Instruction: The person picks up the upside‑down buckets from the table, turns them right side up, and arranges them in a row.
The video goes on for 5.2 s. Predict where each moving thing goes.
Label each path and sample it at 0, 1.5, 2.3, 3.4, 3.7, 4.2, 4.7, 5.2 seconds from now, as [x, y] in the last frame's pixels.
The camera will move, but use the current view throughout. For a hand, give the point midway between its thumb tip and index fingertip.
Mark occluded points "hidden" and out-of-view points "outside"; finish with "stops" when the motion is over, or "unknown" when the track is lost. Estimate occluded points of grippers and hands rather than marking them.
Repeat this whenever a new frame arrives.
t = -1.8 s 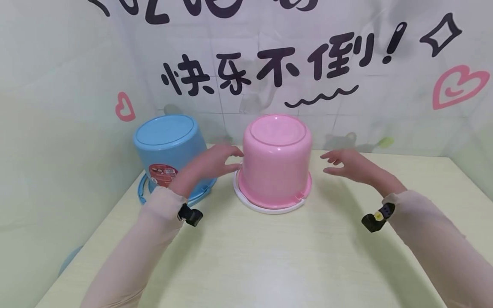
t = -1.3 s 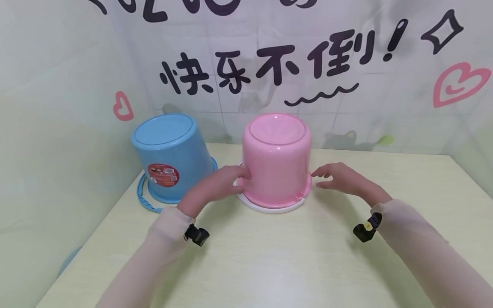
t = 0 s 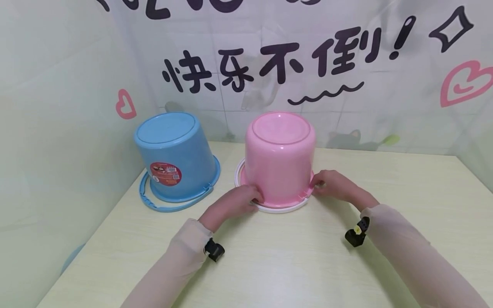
pink bucket with white handle: [279, 162] [283, 148] [287, 126] [293, 130] [294, 133] [297, 140] [299, 146] [301, 150]
left hand: [253, 206] [251, 186] [255, 171] [261, 152] [261, 149] [261, 144] [260, 140] [258, 135]
right hand: [304, 189] [312, 180] [325, 155] [335, 126] [335, 124] [335, 118] [331, 116] [329, 114]

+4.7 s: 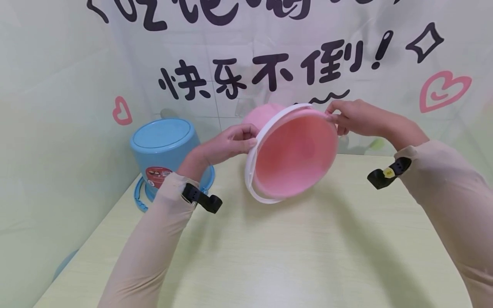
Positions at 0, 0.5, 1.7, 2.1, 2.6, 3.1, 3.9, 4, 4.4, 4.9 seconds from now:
pink bucket with white handle: [290, 149] [291, 152] [288, 151] [284, 145] [282, 140] [281, 139] [285, 152] [284, 154] [284, 158] [283, 159]
left hand: [252, 143] [251, 138] [239, 131] [230, 128] [226, 124] [226, 121] [231, 124] [232, 126] [233, 129] [231, 132]
right hand: [319, 121] [317, 119] [314, 117] [317, 122] [318, 122] [321, 121] [318, 125] [317, 126] [318, 131] [315, 131]

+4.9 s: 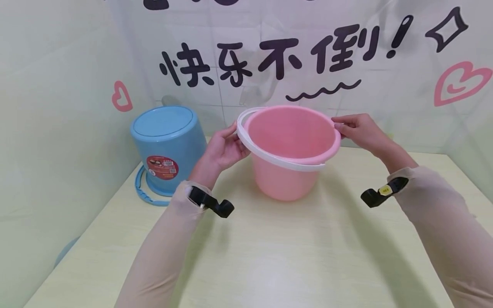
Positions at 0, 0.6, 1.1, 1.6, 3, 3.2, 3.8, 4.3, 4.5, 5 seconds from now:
left hand: [236, 123] [233, 128] [233, 138] [236, 147] [230, 154] [225, 154] [207, 159] [192, 164] [187, 167] [171, 170]
right hand: [325, 123] [325, 123] [324, 124] [325, 124] [333, 123] [337, 126] [347, 154] [331, 175] [324, 183] [300, 197]

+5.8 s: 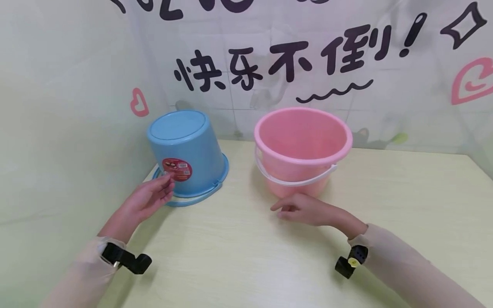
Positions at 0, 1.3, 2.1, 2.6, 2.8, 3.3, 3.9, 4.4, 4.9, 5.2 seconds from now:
left hand: [166, 176] [152, 173] [157, 180] [161, 185] [165, 189] [175, 199] [177, 204] [178, 202] [179, 198] [177, 197]
right hand: [268, 213] [221, 183] [212, 168] [218, 163] [220, 165] [220, 167] [222, 174] [223, 171] [222, 168] [221, 166]

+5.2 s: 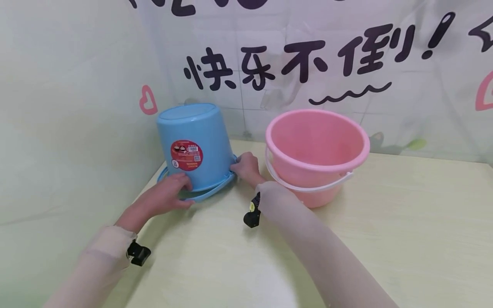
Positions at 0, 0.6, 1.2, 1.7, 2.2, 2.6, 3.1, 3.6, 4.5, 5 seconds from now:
blue bucket with red label: [196, 147] [189, 146] [183, 143] [179, 140] [175, 142] [178, 144] [180, 146] [188, 151] [201, 157] [205, 154]
left hand: [185, 198] [179, 196] [174, 195] [171, 192] [164, 189] [162, 185] [156, 177] [156, 164] [165, 149] [160, 141]
right hand: [230, 168] [225, 162] [226, 160] [224, 155] [217, 148] [219, 146] [217, 141] [220, 134] [224, 121] [220, 111]

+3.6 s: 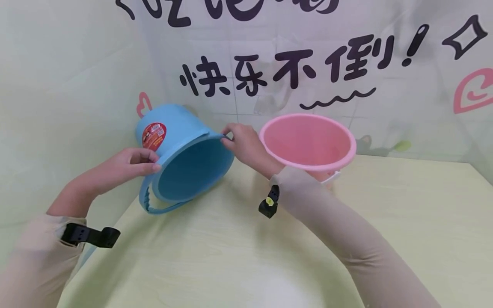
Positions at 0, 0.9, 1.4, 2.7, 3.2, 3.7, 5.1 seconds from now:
blue bucket with red label: [184, 154] [196, 160] [200, 157] [193, 149] [188, 137] [195, 141] [203, 156]
left hand: [153, 166] [162, 151] [157, 144] unknown
right hand: [215, 137] [219, 125] [215, 115] [225, 120] [227, 122] [232, 118] [233, 129]

